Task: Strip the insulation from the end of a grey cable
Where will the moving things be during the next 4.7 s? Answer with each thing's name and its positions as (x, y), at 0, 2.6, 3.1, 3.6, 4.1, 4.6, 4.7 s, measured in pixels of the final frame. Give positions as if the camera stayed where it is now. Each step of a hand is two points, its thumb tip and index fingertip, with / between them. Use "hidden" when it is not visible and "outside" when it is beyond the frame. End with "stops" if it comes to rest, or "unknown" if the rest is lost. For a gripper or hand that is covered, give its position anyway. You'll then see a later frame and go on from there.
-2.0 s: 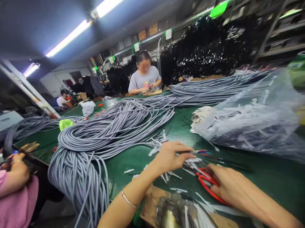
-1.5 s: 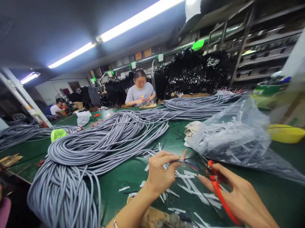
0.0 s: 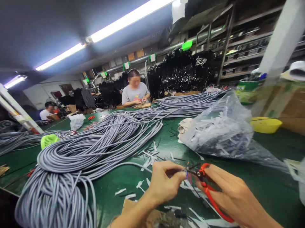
red-handled scissors: (204, 181) (231, 191) (238, 197) (266, 202) stops
grey cable with frayed end: hidden hidden hidden (117, 140) (177, 157) (184, 160) (185, 161)
thin dark metal pick: hidden hidden hidden hidden (201, 164) (231, 162) (237, 164)
left hand: (188, 172)/(192, 177) (114, 163)/(112, 164) unknown
right hand: (201, 175)/(202, 185) (212, 174)/(223, 188) (208, 178)/(220, 192) (203, 176)/(209, 186) (196, 162)/(192, 161) (212, 160)/(205, 156) (211, 160)/(205, 157)

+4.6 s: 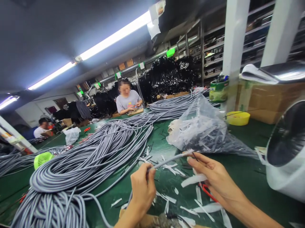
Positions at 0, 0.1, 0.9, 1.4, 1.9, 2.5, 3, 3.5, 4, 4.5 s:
grey cable with frayed end: (167, 161) (168, 162) (189, 169) (179, 156) (178, 159) (179, 161) (180, 163) (180, 164) (183, 166) (180, 162)
thin dark metal pick: (201, 158) (205, 159) (236, 150) (201, 160) (201, 174) (198, 172) (198, 174) (196, 174) (194, 174) (198, 175)
white wrapping strip: (193, 180) (197, 178) (211, 172) hidden hidden hidden hidden hidden hidden hidden
left hand: (149, 167)/(154, 172) (150, 167)/(155, 173) (181, 171)/(187, 173) (172, 159)/(178, 158) (175, 161)/(183, 160) (178, 162)/(186, 170) (178, 163)/(188, 172) (177, 165)/(188, 169) (183, 169)/(195, 180) (177, 165)/(187, 162)
right hand: (185, 158)/(184, 156) (185, 159)/(184, 156) (212, 141)/(212, 154) (190, 158)/(184, 161) (183, 163)/(189, 180) (183, 161)/(188, 180) (185, 165)/(188, 181) (184, 164)/(187, 179) (181, 166)/(188, 184) (186, 164)/(187, 172)

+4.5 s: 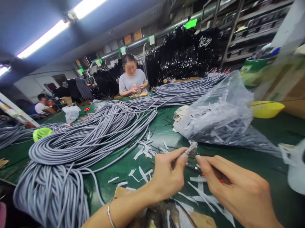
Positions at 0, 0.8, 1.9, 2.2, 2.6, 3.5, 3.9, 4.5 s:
grey cable with frayed end: (188, 151) (191, 155) (177, 145) (179, 149) (182, 152) (185, 153) (188, 153) (185, 153)
thin dark metal pick: (213, 170) (207, 157) (210, 168) (205, 164) (204, 165) (203, 160) (205, 160) (209, 159)
left hand: (185, 154)/(196, 152) (187, 158)/(196, 156) (173, 145)/(180, 149) (178, 150)/(181, 150) (179, 152)/(183, 153) (180, 154)/(185, 154) (185, 155)/(192, 162) (183, 148)/(173, 162)
right hand: (201, 157)/(197, 163) (199, 158)/(196, 168) (194, 160)/(191, 169) (193, 153)/(193, 163) (194, 155)/(191, 163) (187, 153)/(187, 154) (193, 156)/(190, 160) unknown

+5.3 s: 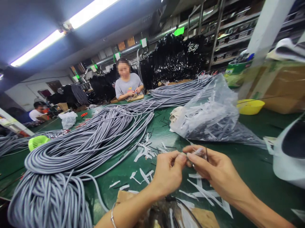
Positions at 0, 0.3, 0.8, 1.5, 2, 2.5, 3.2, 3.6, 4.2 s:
grey cable with frayed end: (187, 155) (189, 154) (180, 146) (184, 153) (174, 144) (181, 151) (185, 151) (190, 158) (186, 154)
thin dark metal pick: (207, 154) (210, 153) (207, 146) (202, 158) (206, 158) (211, 158) (218, 161) (223, 162) (214, 158)
left hand: (189, 150)/(187, 169) (194, 154)/(186, 164) (186, 146)/(181, 159) (183, 152)/(184, 166) (178, 146)/(173, 160) (183, 147)/(175, 162) (185, 151)/(182, 165) (190, 154)/(182, 168) (186, 154)/(182, 166)
right hand: (186, 152)/(182, 149) (183, 151)/(192, 157) (198, 144)/(196, 152) (184, 150)/(187, 163) (189, 152)/(191, 163) (194, 149)/(191, 158) (184, 154)/(184, 153) (189, 160)/(182, 155) (189, 154)/(185, 154)

